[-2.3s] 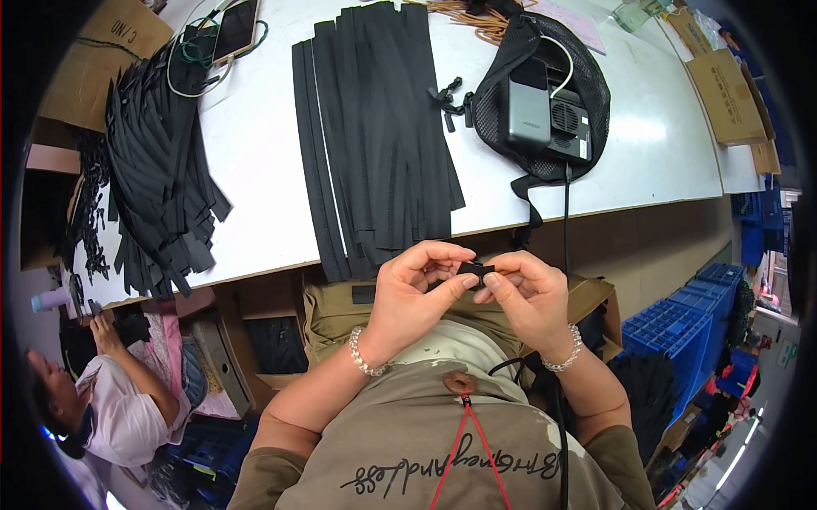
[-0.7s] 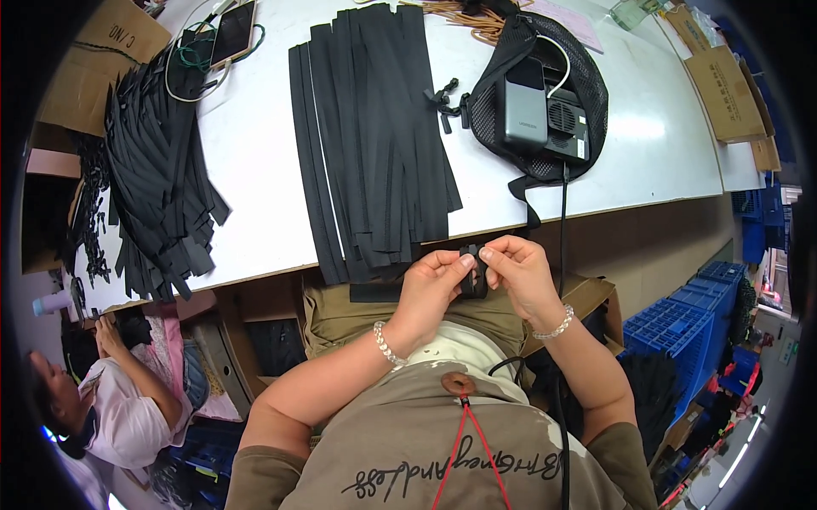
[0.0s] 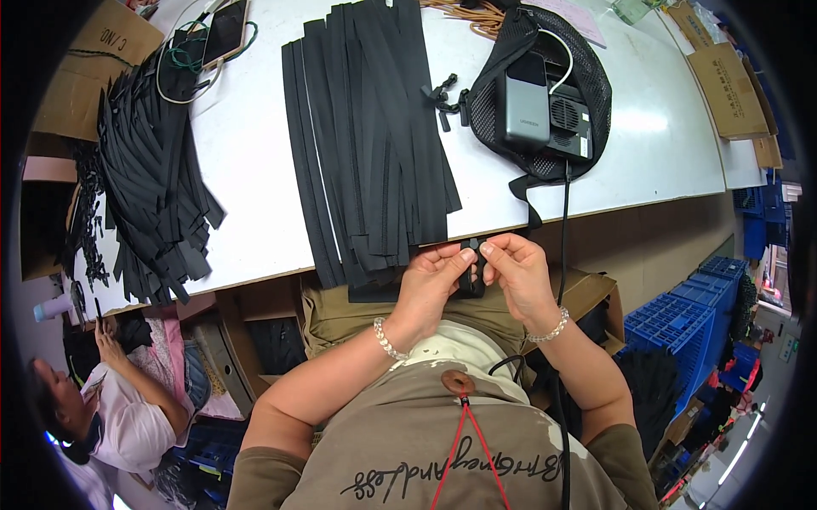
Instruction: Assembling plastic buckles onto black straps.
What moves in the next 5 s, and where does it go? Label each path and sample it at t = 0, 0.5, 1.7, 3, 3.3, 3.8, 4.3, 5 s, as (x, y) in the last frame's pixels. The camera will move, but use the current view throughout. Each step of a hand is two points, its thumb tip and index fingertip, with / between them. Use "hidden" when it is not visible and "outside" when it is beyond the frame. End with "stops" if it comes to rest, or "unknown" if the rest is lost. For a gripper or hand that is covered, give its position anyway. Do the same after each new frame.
small black plastic buckle with pull tab: (474, 245) (471, 244) (483, 259) (488, 268) hidden hidden hidden (465, 265)
left hand: (469, 253)/(470, 252) (462, 252)/(466, 251) (475, 276)/(472, 266) (477, 287)/(473, 278) (477, 285)/(477, 267) (474, 286)/(478, 275) (468, 279)/(466, 258) (474, 300)/(468, 283)
right hand: (487, 247)/(483, 248) (484, 245)/(482, 247) (498, 275)/(497, 267) (492, 286)/(490, 272) (494, 282)/(494, 276) (488, 281)/(488, 282) (488, 283)/(488, 274) (494, 286)/(491, 279)

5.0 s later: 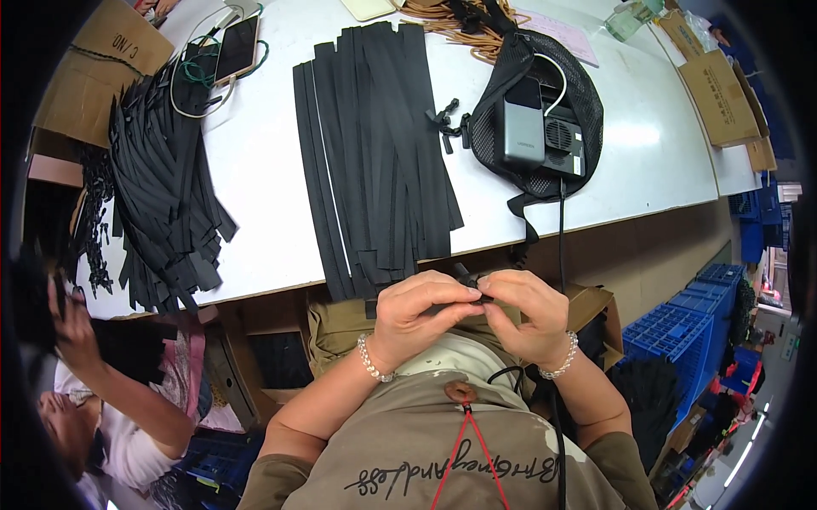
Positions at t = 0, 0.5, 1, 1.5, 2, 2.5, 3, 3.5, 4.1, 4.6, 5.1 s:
black fabric strap: (477, 300) (485, 304) (480, 290) (458, 299) (475, 317) (476, 316) (475, 317) (471, 310) (472, 311) (470, 307) (468, 291)
small black plastic buckle with pull tab: (467, 278) (476, 289) (475, 297) (475, 305) (481, 287) (480, 287) (478, 287) (476, 287) (478, 288) (475, 287) (472, 284)
left hand: (476, 310)/(471, 295) (480, 315)/(476, 303) (475, 285)/(477, 272) (448, 265)/(459, 257) (464, 281)/(476, 275) (470, 290)/(479, 285) (470, 291)/(477, 286) (467, 283)/(475, 276) (468, 288)/(473, 281) (466, 290)/(469, 279) (467, 295)/(469, 279)
right hand: (495, 297)/(492, 291) (496, 307)/(495, 302) (491, 288)/(492, 287) (487, 298)/(491, 301) (488, 291)/(494, 304) (485, 295)/(496, 308) (484, 291)/(487, 303) (483, 299)/(490, 307) (483, 297)/(488, 305) (479, 297)/(484, 304) (482, 294)/(486, 292)

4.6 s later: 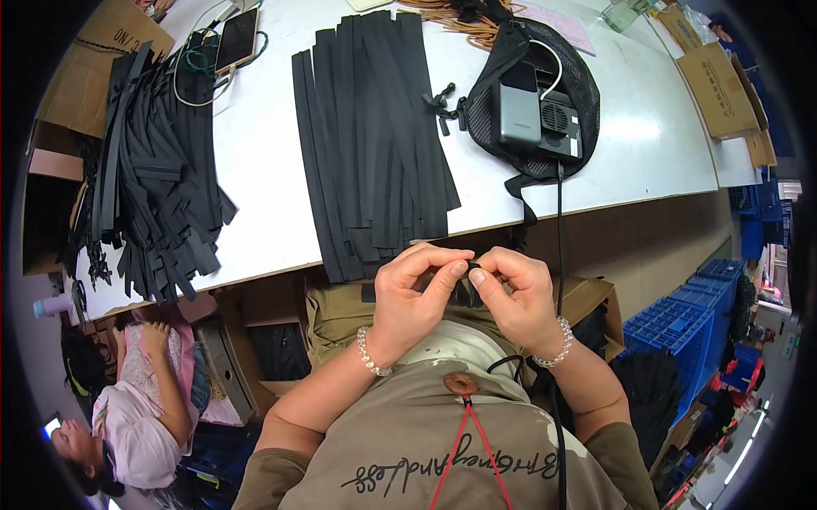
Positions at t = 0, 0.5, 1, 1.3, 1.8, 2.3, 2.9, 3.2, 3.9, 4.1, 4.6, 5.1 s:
left hand: (464, 268)/(467, 258) (466, 273)/(467, 257) (466, 285)/(462, 273) (466, 282)/(461, 269) (468, 282)/(468, 272) (470, 284)/(469, 274) (468, 273)/(476, 251) (448, 250)/(459, 239) (452, 257)/(465, 249) stops
right hand: (478, 276)/(483, 283) (480, 273)/(484, 271) (487, 283)/(489, 271) (481, 282)/(482, 263) (484, 280)/(483, 267) (486, 283)/(492, 269) (483, 270)/(484, 248) (476, 274)/(469, 279) (482, 259)/(484, 278) (481, 262)/(482, 280) (480, 258)/(483, 280) (478, 266)/(481, 284)

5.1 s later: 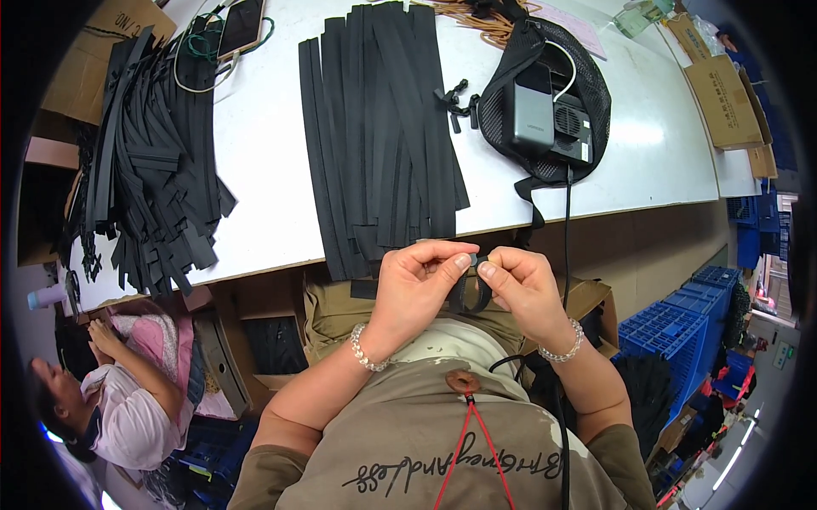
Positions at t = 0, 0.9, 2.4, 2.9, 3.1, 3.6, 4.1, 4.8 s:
black fabric strap: (470, 293) (470, 291) (475, 276) (473, 275) (471, 275) (469, 273) (469, 278) (475, 277)
small black plastic buckle with pull tab: (477, 260) (476, 258) (476, 261) (471, 245) (471, 244) (471, 245) (472, 245) (478, 257)
left hand: (465, 260)/(473, 251) (464, 258)/(471, 247) (472, 277)/(469, 256) (469, 256)/(467, 252) (464, 250)/(463, 248) (462, 248)/(467, 248) (463, 248)/(469, 249) (470, 263)/(468, 256)
right hand: (485, 268)/(487, 286) (482, 271)/(481, 285) (489, 266)/(486, 273) (485, 249)/(483, 251) (483, 247)/(481, 247) (484, 246)/(481, 246) (484, 246)/(481, 246) (490, 262)/(488, 260)

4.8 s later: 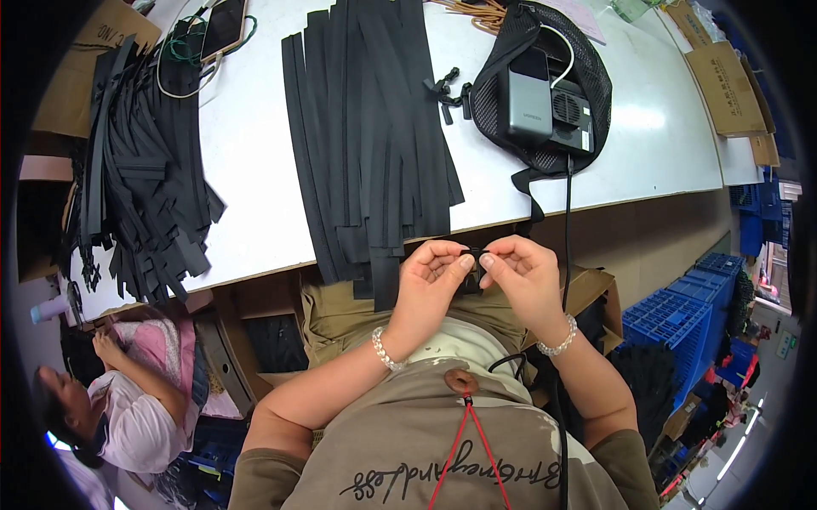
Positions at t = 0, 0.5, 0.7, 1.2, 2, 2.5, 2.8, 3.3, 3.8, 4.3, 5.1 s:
small black plastic buckle with pull tab: (475, 254) (465, 240) (465, 241) (468, 242) (475, 261) (485, 267) (484, 269) (478, 264) (472, 260) (466, 255) hidden
left hand: (467, 260)/(464, 253) (456, 244)/(462, 244) (454, 244)/(462, 243) (458, 250)/(461, 247) (474, 277)/(470, 268) (477, 288)/(476, 280) (478, 292)/(474, 285) (474, 276)/(476, 258) (475, 278)/(482, 266) (470, 284)/(471, 264) (465, 272)/(461, 254)
right hand: (487, 259)/(486, 257) (479, 240)/(475, 242) (478, 241)/(475, 242) (481, 244)/(477, 243) (492, 275)/(489, 259) (486, 291)/(483, 272) (485, 294)/(483, 276) (488, 280)/(489, 272) (490, 280)/(491, 287) (484, 281)/(486, 278) (480, 268)/(477, 263)

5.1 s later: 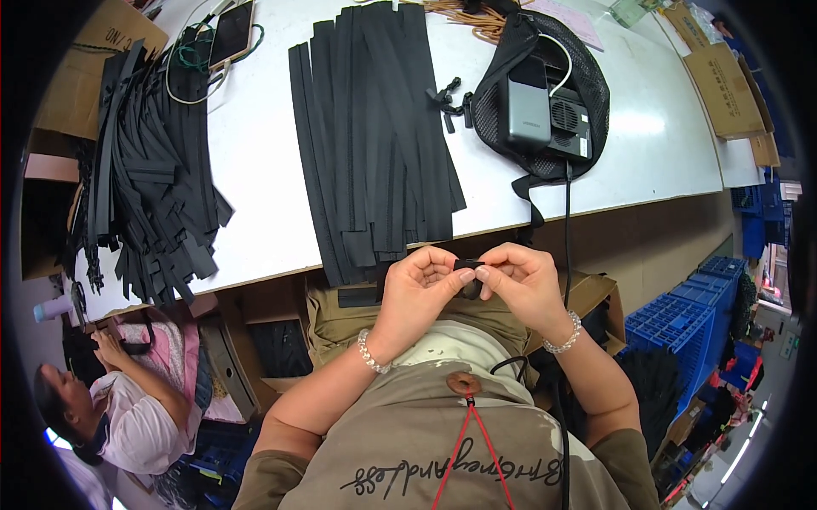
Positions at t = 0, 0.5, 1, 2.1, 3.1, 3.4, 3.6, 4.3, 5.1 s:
black fabric strap: (470, 273) (469, 284) (473, 294) (466, 300) (466, 310) (467, 311) (467, 309) (468, 295) (474, 297)
left hand: (467, 276)/(463, 259) (464, 270)/(471, 255) (468, 275)/(479, 264) (453, 260)/(466, 246) (462, 271)/(474, 271) (463, 272)/(474, 272) (464, 275)/(474, 270) (464, 300)/(458, 286) (466, 304)/(461, 295)
right hand: (482, 272)/(479, 267) (479, 275)/(484, 284) (483, 281)/(485, 294) (490, 272)/(482, 280) (480, 277)/(487, 294) (480, 274)/(483, 290) (484, 272)/(481, 288) (484, 299)/(484, 284) (482, 300)/(477, 285)

